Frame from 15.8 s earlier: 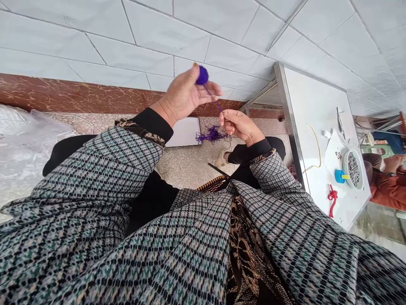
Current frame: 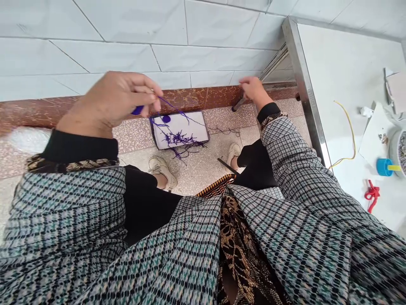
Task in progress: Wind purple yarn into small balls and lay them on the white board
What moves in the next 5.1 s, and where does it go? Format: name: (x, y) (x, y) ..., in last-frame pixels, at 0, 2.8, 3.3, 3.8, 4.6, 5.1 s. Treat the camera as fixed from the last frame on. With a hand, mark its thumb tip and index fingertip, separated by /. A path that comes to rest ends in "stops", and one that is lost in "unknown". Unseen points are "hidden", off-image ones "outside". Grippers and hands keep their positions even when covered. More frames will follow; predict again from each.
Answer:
small purple yarn ball: (137, 110) hidden (133, 132) (150, 130) (171, 127) (166, 129)
tangle of loose purple yarn: (178, 140) hidden (181, 146) stops

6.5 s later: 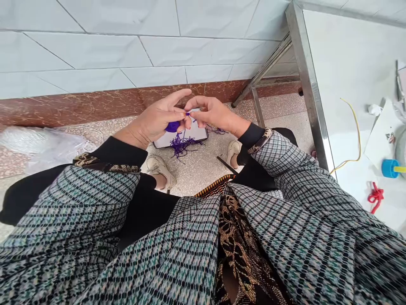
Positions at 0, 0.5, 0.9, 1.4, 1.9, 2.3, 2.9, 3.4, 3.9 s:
small purple yarn ball: (173, 126) (178, 121) (178, 121) (179, 120) (179, 120) (174, 118) hidden hidden hidden
left hand: (190, 118)/(190, 93) (191, 112)/(197, 103) (193, 114)/(193, 111) (194, 99)/(186, 110) (193, 105)/(185, 111) (193, 100)/(183, 108) (176, 106)/(177, 116) (179, 107)/(175, 120) (175, 102)/(173, 110)
right hand: (182, 116)/(186, 111) (196, 110)/(197, 112) (189, 110)/(201, 109) (183, 108)/(195, 110) (195, 108)/(193, 113) (217, 80)/(215, 85) (180, 99)/(179, 105) (177, 107)/(187, 116) (192, 105)/(194, 111)

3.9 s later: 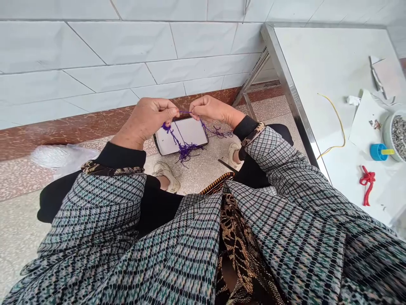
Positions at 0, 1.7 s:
left hand: (176, 111)/(175, 118) (191, 99)/(192, 98)
right hand: (190, 113)/(193, 117) (198, 107)/(200, 111)

